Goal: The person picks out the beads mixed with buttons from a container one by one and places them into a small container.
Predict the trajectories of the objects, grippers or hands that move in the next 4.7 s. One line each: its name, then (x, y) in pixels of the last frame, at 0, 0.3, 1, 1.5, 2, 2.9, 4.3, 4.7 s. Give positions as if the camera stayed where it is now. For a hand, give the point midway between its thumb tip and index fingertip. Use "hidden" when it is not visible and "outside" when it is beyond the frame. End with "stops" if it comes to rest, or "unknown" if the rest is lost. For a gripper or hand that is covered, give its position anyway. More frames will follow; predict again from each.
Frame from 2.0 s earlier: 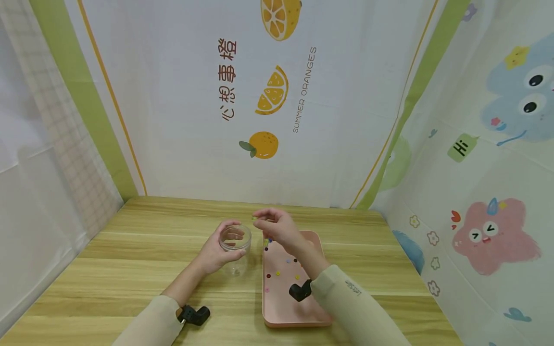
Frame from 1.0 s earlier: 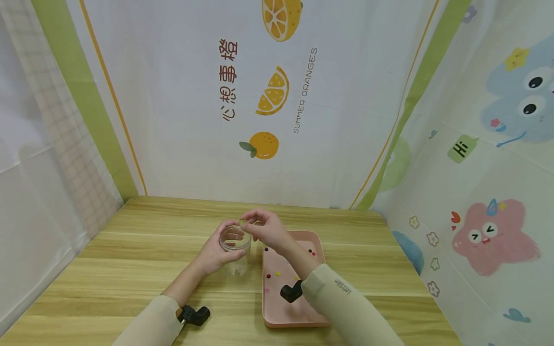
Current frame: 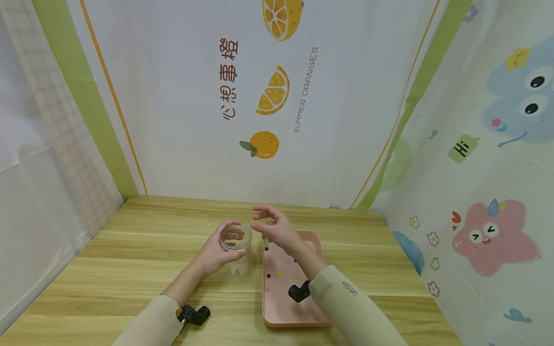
right hand: (247, 216) (255, 216) (269, 218) (273, 221) (272, 226) (265, 242) (262, 248) (261, 248)

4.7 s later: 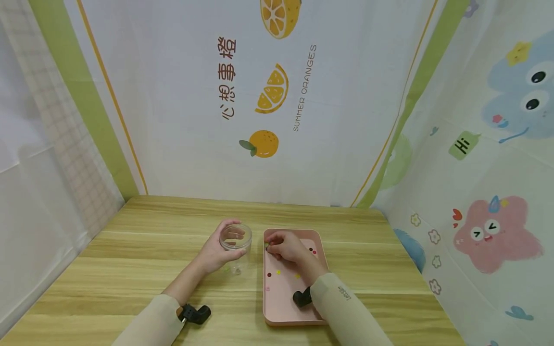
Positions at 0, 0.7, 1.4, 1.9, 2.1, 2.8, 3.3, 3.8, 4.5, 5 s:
translucent pale green bead: (267, 244) (267, 245) (270, 242) (273, 239) (274, 237) (279, 231) (284, 226) (284, 221) (274, 217) (264, 216)
right hand: (261, 247) (262, 247) (265, 243) (267, 239) (269, 237) (275, 230) (279, 225) (279, 218) (269, 215) (258, 215)

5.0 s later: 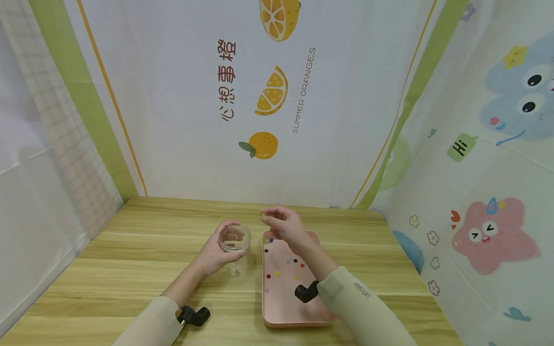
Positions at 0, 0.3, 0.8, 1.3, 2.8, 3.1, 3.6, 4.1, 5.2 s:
translucent pale green bead: (263, 217) (254, 218) (243, 221) (238, 226) hidden hidden hidden hidden hidden
right hand: (257, 216) (249, 217) (237, 221) (233, 226) (265, 226) (269, 228) (269, 234) (264, 241) (261, 245)

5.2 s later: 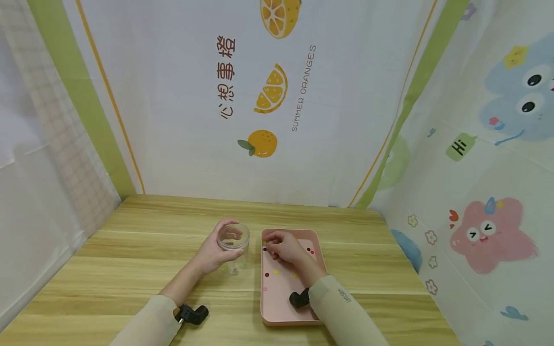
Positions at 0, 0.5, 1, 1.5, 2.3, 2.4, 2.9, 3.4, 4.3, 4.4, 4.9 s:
yellow bead: (265, 241) (265, 243) (265, 244) (266, 243) (267, 241) (266, 241) (267, 239) (270, 232) (271, 220) (271, 219) (268, 216)
right hand: (260, 244) (260, 245) (260, 246) (260, 244) (262, 240) (262, 240) (261, 238) (265, 231) (266, 220) stops

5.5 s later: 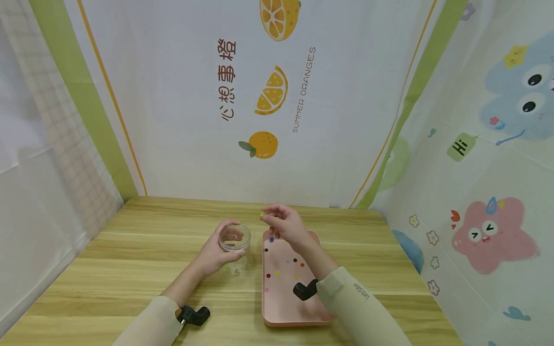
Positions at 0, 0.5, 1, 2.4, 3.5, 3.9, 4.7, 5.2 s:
yellow bead: (261, 215) (253, 220) (245, 224) hidden hidden hidden hidden hidden
right hand: (257, 215) (248, 218) (240, 223) (258, 218) (284, 219) (284, 224) (272, 237) (267, 240)

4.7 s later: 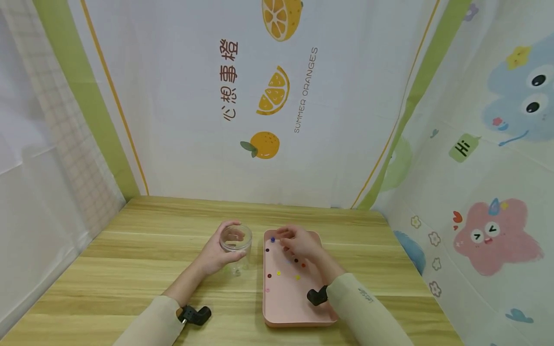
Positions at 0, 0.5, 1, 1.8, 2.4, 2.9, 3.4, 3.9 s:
right hand: (273, 237) (269, 240) (265, 242) (262, 246) (262, 247) (263, 246) (265, 244) (267, 239)

